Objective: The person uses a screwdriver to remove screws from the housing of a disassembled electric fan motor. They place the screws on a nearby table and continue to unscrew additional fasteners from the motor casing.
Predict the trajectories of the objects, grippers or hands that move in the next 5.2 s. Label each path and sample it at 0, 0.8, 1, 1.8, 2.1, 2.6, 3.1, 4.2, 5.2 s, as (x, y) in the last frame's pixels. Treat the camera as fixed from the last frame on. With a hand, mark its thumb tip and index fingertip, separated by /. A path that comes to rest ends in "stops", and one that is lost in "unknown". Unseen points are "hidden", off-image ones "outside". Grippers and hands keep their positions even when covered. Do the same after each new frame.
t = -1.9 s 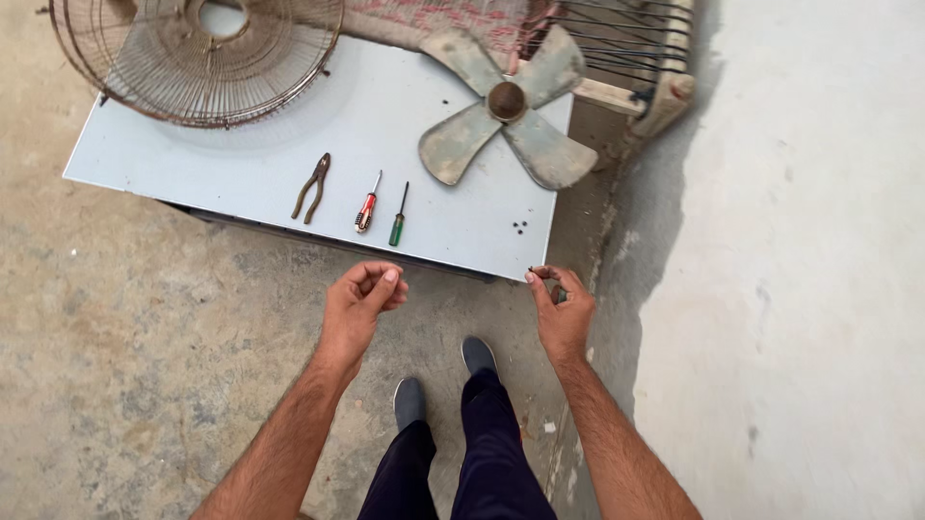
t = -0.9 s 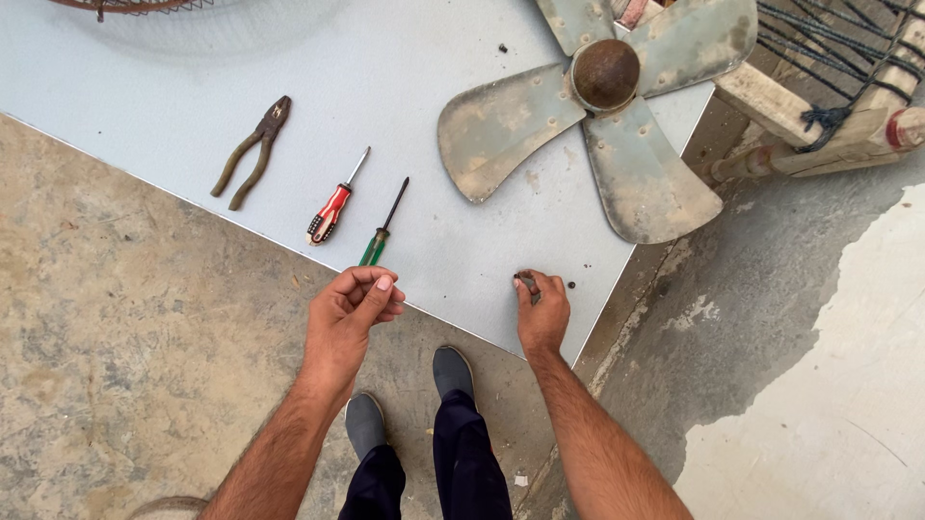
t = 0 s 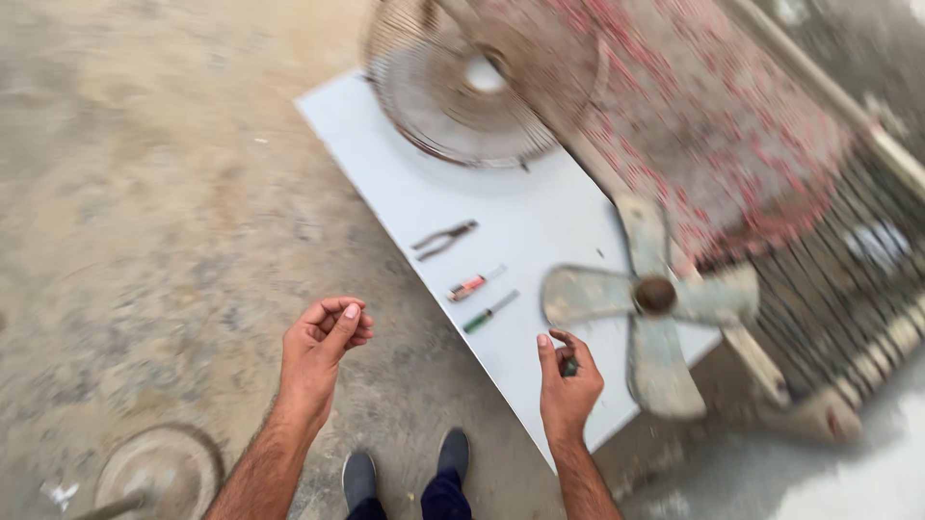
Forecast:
teal-handled screwdriver: (568, 367) outside outside outside outside outside outside outside outside
left hand: (352, 308)/(360, 305) outside outside outside outside outside outside outside outside
right hand: (544, 339)/(552, 333) outside outside outside outside outside outside outside outside

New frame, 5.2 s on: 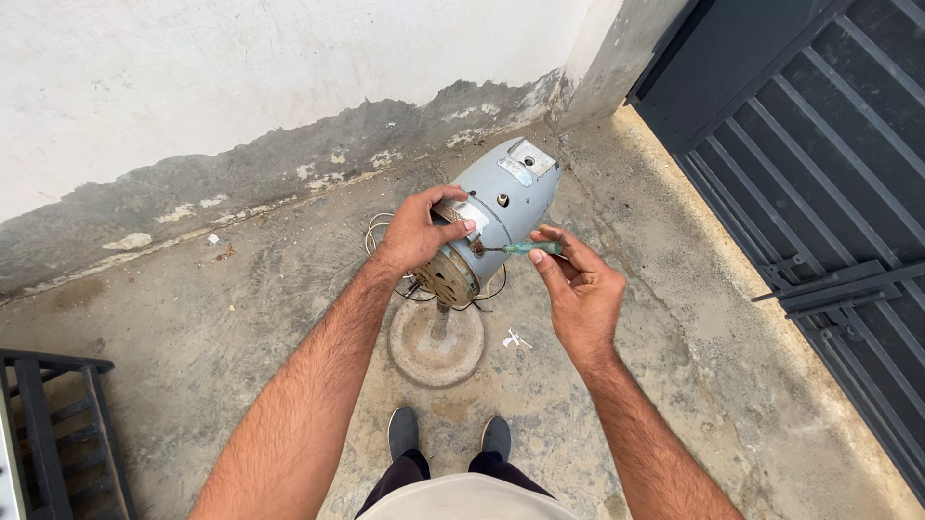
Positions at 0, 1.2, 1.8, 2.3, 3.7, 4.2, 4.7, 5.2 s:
teal-handled screwdriver: (525, 248) (524, 250) (498, 254) (504, 251) (499, 251) (521, 256) (510, 248) (511, 245)
right hand: (536, 255)/(544, 228) (533, 256)/(541, 228) (507, 258)/(525, 268) (507, 266)/(525, 256) (506, 251)/(509, 243) (506, 257)/(521, 240) (525, 244)/(539, 209) (522, 251)/(537, 231)

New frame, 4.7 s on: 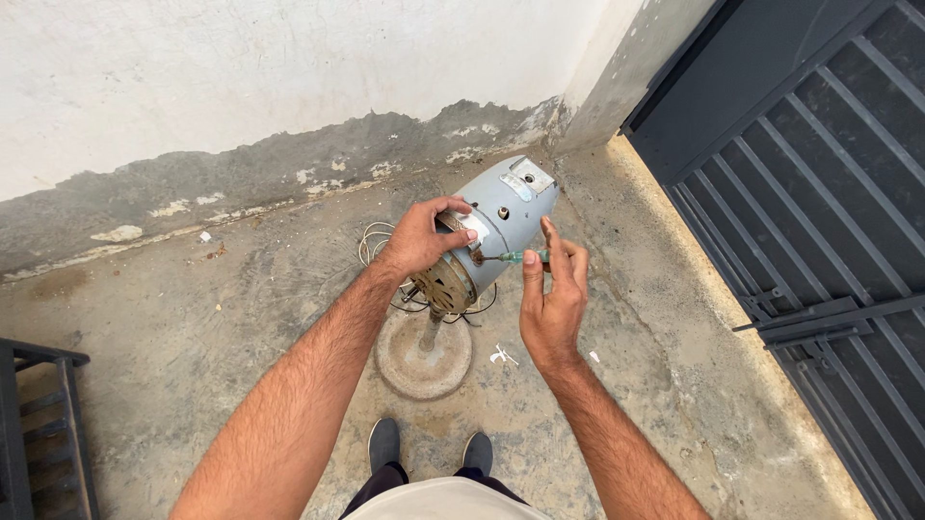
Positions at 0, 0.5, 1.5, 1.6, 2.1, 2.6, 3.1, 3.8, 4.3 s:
right hand: (528, 254)/(543, 221) (525, 260)/(541, 241) (530, 259)/(542, 248) (530, 262)/(542, 250) (536, 260)/(547, 246) (530, 260)/(541, 248) stops

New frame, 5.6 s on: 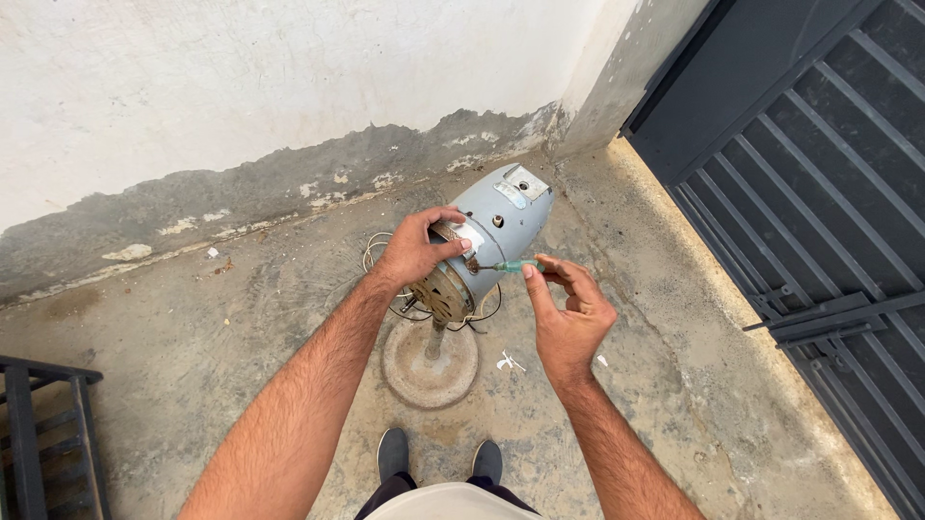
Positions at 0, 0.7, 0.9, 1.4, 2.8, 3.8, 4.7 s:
teal-handled screwdriver: (512, 266) (514, 266) (515, 266) (567, 289) (502, 280) (529, 296) (312, 336)
small dark screw: (476, 267) (474, 267) (474, 267) (473, 267) (475, 266) (501, 263) (268, 332)
left hand: (469, 247)/(464, 225) (467, 248)/(462, 225) (468, 248)/(463, 226) (467, 250)/(462, 227) (469, 248)/(464, 226) (454, 217)/(442, 199) (48, 407)/(90, 370)
right hand: (531, 271)/(540, 259) (541, 269)/(549, 255) (542, 271)/(549, 255) (587, 259)/(579, 243) (480, 276)/(483, 264) (508, 267)/(501, 264) (279, 334)/(274, 330)

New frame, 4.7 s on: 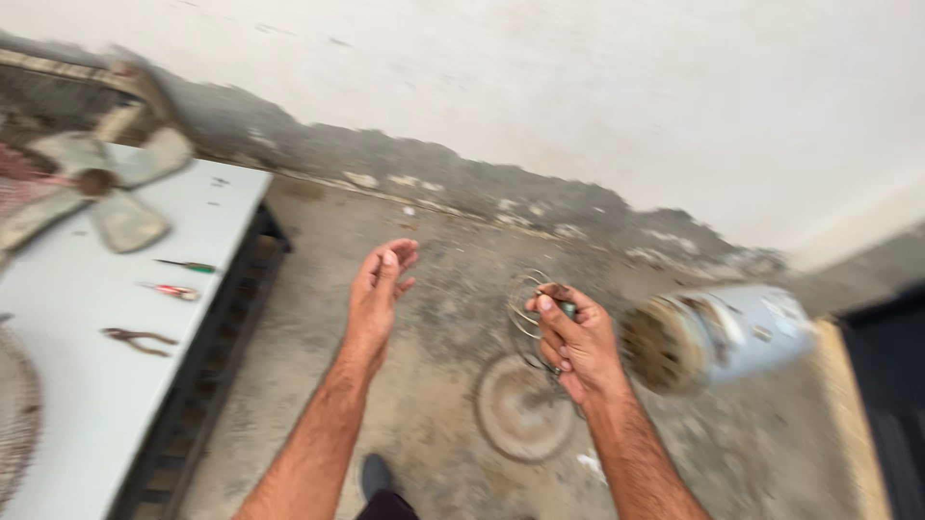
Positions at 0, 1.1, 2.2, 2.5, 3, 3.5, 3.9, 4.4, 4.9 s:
teal-handled screwdriver: (567, 318) (216, 167) (242, 204) (243, 190) (260, 143) (363, 221) (544, 381) (755, 481) (794, 462)
curved metal handle bracket: (708, 324) (708, 324) (708, 324) (708, 324) (708, 324) (708, 324) (708, 324) (708, 324) (772, 375)
small dark screw: (536, 293) (183, 166) (197, 192) stops
left hand: (389, 250)/(408, 242) (15, 177)/(54, 179) (65, 180)/(97, 188) (35, 165)/(71, 175) (21, 122)/(61, 131) (146, 116)/(182, 126) (360, 179)/(389, 191) (588, 281)/(605, 294) (691, 265)/(704, 282)
right hand: (546, 300)/(540, 295) (190, 173)/(195, 171) (224, 210)/(228, 206) (226, 196)/(230, 191) (235, 137)/(249, 135) (345, 202)/(360, 200) (533, 335)/(549, 338) (733, 424)/(745, 424) (758, 395)/(785, 399)

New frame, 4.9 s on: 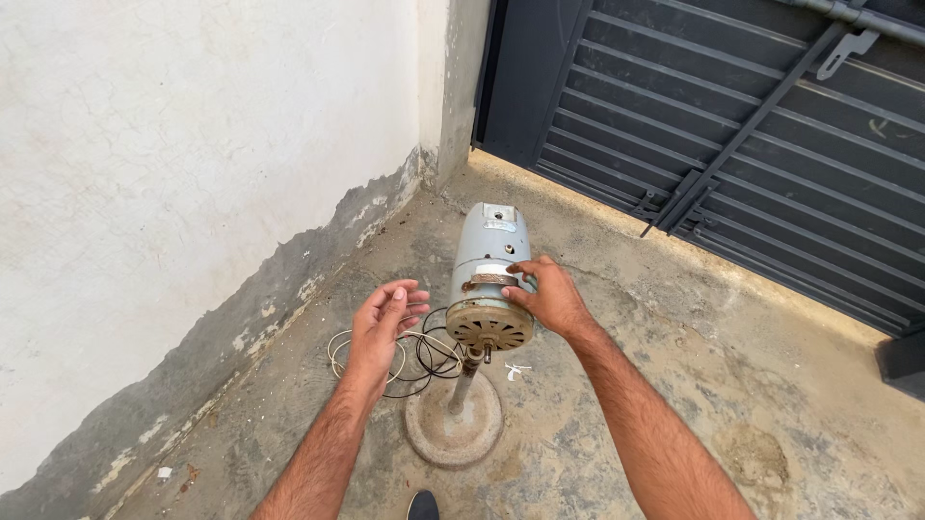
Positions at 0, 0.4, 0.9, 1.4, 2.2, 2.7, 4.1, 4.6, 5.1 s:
teal-handled screwdriver: (546, 306) (543, 283) (520, 342) (391, 414) outside outside outside outside (400, 479)
curved metal handle bracket: (493, 279) (497, 258) (460, 265) (325, 361) outside outside outside stops
left hand: (400, 291)/(416, 285) (393, 280)/(409, 276) (366, 324)/(380, 314) outside outside outside unknown
right hand: (502, 294)/(508, 276) (508, 260)/(501, 267) (482, 280)/(469, 290) (327, 395)/(336, 392) outside outside outside outside (410, 456)/(403, 449)

